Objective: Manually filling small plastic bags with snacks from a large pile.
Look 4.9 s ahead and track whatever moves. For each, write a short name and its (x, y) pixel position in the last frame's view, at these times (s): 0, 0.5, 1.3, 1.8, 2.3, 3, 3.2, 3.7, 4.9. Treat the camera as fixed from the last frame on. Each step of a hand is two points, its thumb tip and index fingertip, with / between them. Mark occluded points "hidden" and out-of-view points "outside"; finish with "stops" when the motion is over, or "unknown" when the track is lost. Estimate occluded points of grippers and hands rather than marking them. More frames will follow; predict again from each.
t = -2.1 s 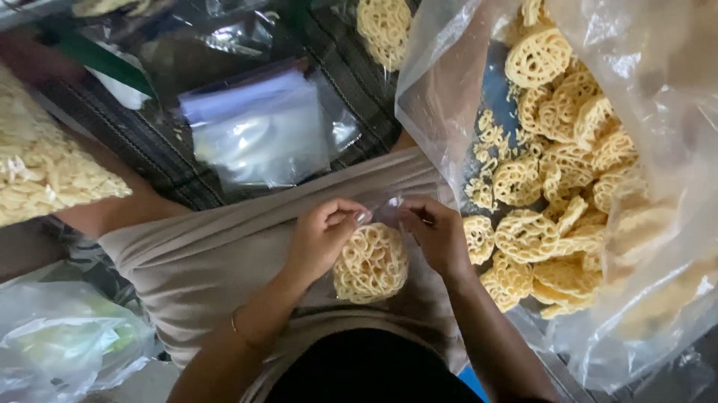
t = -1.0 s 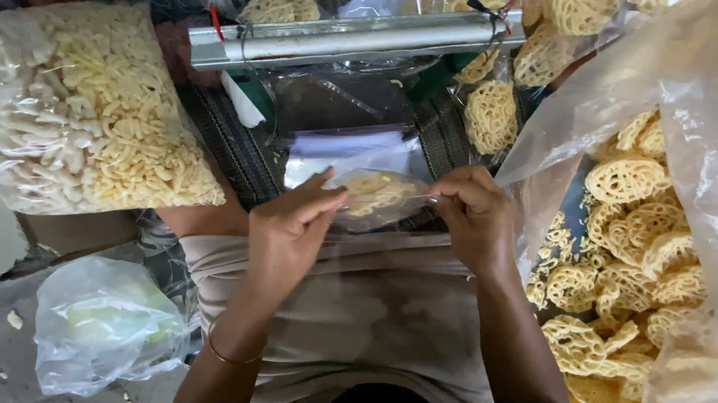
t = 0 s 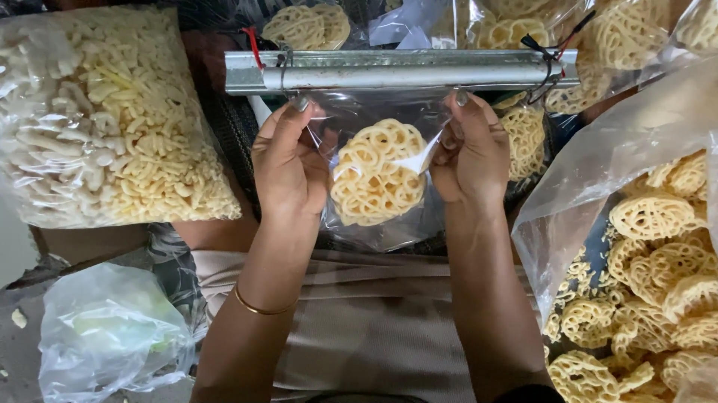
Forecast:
small clear bag of round crackers: (379, 168) (380, 170) (403, 290) (485, 278) (627, 266) outside outside hidden hidden
small clear plastic bag: hidden hidden hidden hidden (391, 209) (525, 344) (534, 359) outside (585, 400)
left hand: (304, 103)/(303, 107) (303, 104)/(305, 105) (348, 311)/(345, 324) (447, 304)/(436, 214) (389, 215)/(387, 215) (485, 298)/(491, 276) (488, 280)/(499, 280) outside/(618, 390) (582, 378)/(584, 370)
right hand: (459, 95)/(456, 103) (462, 96)/(458, 108) (533, 232)/(561, 240) (510, 296)/(514, 244) (573, 288)/(527, 250) outside outside outside (640, 362)/(669, 335)

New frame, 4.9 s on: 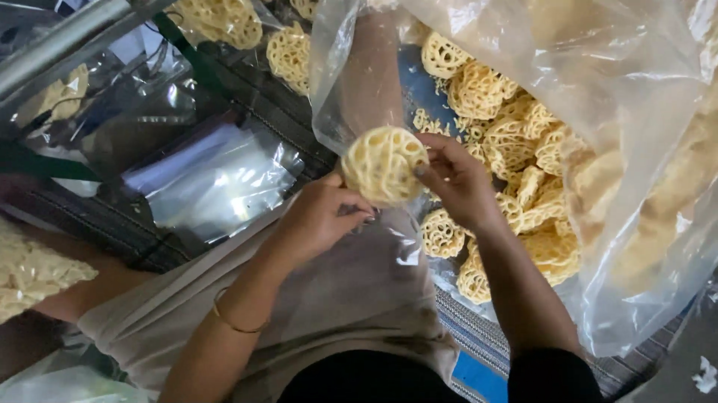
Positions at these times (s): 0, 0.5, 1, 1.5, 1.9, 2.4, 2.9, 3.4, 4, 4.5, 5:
small clear plastic bag: (381, 235) (364, 227) (362, 196) (370, 209) (346, 223) (362, 289) (335, 249) (257, 243) (153, 228) (99, 209) (50, 183)
round lattice cracker: (385, 166) (373, 219) (365, 178) (351, 180) (325, 222) (353, 306) (333, 277) (255, 249) (157, 246) (103, 217) (69, 210)
round lattice cracker: hidden hidden (561, 130) (428, 209) (388, 208) (368, 275) (338, 253) (257, 236) (152, 225) (93, 200) (34, 169)
left hand: (366, 220)/(369, 212) (364, 267)/(369, 246) (370, 239)/(371, 230) (376, 229)/(376, 190) (401, 292)/(397, 235) (349, 319)/(351, 260) (332, 290)/(296, 220) (213, 291)/(220, 279) (76, 249)/(88, 228) (35, 236)/(31, 238) outside
right hand: (420, 172)/(421, 135) (495, 138)/(485, 137) (533, 136)/(579, 117) (440, 229)/(486, 219) (400, 230)/(405, 227) (375, 270)/(378, 252) (389, 216)/(372, 203) (346, 240)/(352, 253) (211, 181)/(201, 149) (149, 142)/(150, 148) (54, 84)/(73, 93)

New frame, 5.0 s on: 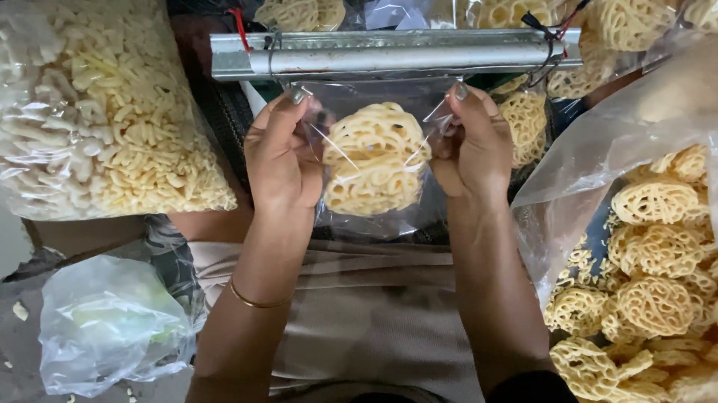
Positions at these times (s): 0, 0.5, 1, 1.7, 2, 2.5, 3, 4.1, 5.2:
small clear plastic bag: (377, 154) (377, 147) (374, 154) (521, 343) (583, 279) hidden hidden hidden hidden
small clear plastic bag: hidden hidden hidden hidden hidden (383, 200) (467, 268) outside outside
round lattice cracker: (372, 185) (373, 180) (369, 185) (496, 364) (584, 311) hidden hidden hidden hidden
round lattice cracker: (376, 137) (377, 128) (376, 138) (521, 336) (582, 251) hidden hidden hidden hidden
round lattice cracker: (655, 306) (655, 306) (655, 306) (655, 306) (655, 306) (655, 306) (655, 306) (655, 306) (573, 334)
left hand: (298, 99)/(299, 99) (294, 91)/(298, 87) (285, 111)/(294, 99) outside/(482, 279) (460, 276)/(446, 213) (381, 204)/(381, 203) (417, 256)/(427, 228) outside (574, 397)/(584, 397)
right hand: (460, 90)/(456, 100) (467, 82)/(457, 84) (463, 92)/(456, 89) (472, 364)/(551, 276) (596, 283)/(678, 208) (579, 282)/(567, 253) (534, 287)/(557, 278) outside (666, 377)/(685, 360)

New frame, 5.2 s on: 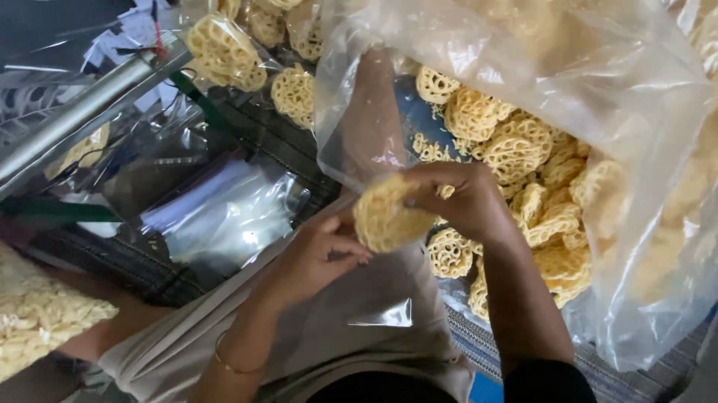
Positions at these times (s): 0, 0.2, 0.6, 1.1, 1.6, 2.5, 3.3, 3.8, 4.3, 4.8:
small clear plastic bag: (376, 280) (352, 305) (327, 257) (299, 194) (344, 261) (309, 285) (319, 276) (220, 251) (157, 227) (95, 215)
round lattice cracker: (393, 213) (371, 270) (329, 260) (303, 195) (343, 272) (306, 311) (319, 304) (220, 267) (155, 230) (107, 247)
round lattice cracker: hidden hidden (503, 153) (507, 115) (332, 205) (321, 257) (318, 273) (221, 254) (154, 222) (90, 208)
left hand: (361, 262)/(371, 256) (351, 289)/(360, 279) (319, 337)/(320, 278) (298, 228)/(304, 220) (318, 249)/(319, 241) (304, 269)/(310, 264) (293, 244)/(293, 237) (154, 258)/(158, 260) (96, 257)/(90, 254) outside
right hand: (415, 198)/(405, 177) (368, 258)/(355, 233) (501, 155)/(512, 132) (499, 133)/(508, 122) (349, 188)/(333, 161) (331, 243)/(315, 221) (351, 235)/(349, 233) (277, 193)/(275, 199) (221, 196)/(212, 197) (96, 123)/(109, 129)

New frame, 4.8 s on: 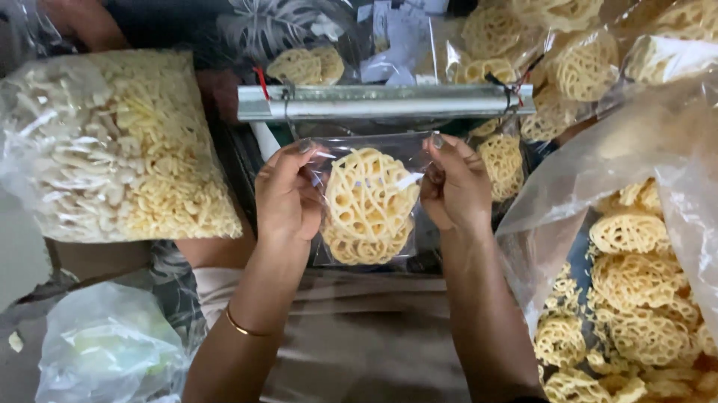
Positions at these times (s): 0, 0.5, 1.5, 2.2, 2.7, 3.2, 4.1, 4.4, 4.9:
small clear plastic bag: (370, 201) (370, 186) (401, 237) hidden hidden hidden hidden hidden hidden
small clear plastic bag: hidden hidden hidden (385, 263) (461, 278) outside outside outside outside
round lattice cracker: (365, 235) (366, 218) hidden hidden hidden hidden hidden hidden hidden
round lattice cracker: (371, 194) (370, 176) hidden hidden hidden hidden hidden hidden hidden
round lattice cracker: hidden hidden hidden hidden hidden hidden (687, 371) (661, 359) (622, 368)
left hand: (306, 146)/(307, 146) (306, 127)/(305, 129) (376, 256)/(383, 269) (415, 281)/(407, 263) (442, 286)/(445, 286) (475, 330)/(505, 319) (523, 399)/(528, 394) (523, 392)/(537, 386) outside
right hand: (434, 140)/(432, 147) (432, 123)/(432, 130) (403, 265)/(395, 259) outside (516, 353)/(575, 294) outside (645, 366)/(695, 359) (651, 370)/(698, 370) (648, 385)/(693, 374)

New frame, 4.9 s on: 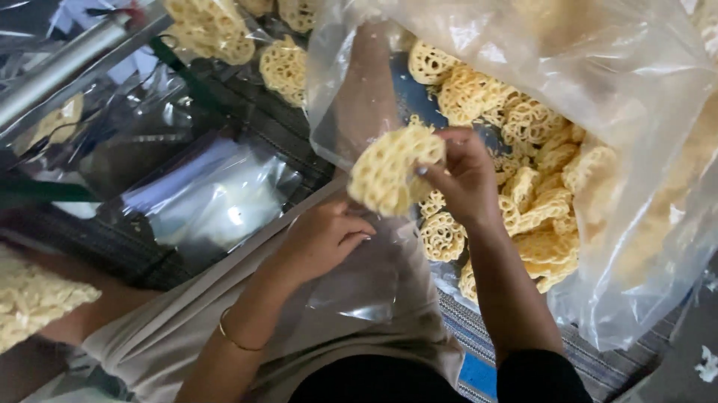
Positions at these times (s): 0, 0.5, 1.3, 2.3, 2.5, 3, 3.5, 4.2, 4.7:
small clear plastic bag: (359, 269) (368, 269) (304, 173) (298, 267) (298, 271) (287, 280) (309, 282) (271, 283) (195, 247)
round lattice cracker: (395, 168) (382, 246) (302, 174) (297, 283) (296, 288) (288, 292) (304, 306) (273, 306) (193, 260)
round lattice cracker: (453, 185) (453, 185) (449, 179) (313, 212) (317, 216) (279, 250) (294, 252) (269, 272) (197, 244)
left hand: (363, 238)/(370, 234) (370, 248)/(378, 244) (302, 205)/(308, 196) (297, 260)/(304, 243) (294, 261)/(300, 249) (294, 275)/(297, 263) (293, 318)/(298, 259) (243, 286)/(238, 242) (140, 264)/(146, 257)
right hand: (419, 167)/(442, 132) (388, 212)/(367, 212) (440, 201)/(440, 152) (363, 201)/(338, 179) (368, 212)/(332, 182) (304, 236)/(271, 238) (315, 242)/(286, 229) (305, 234)/(299, 227) (242, 189)/(243, 203)

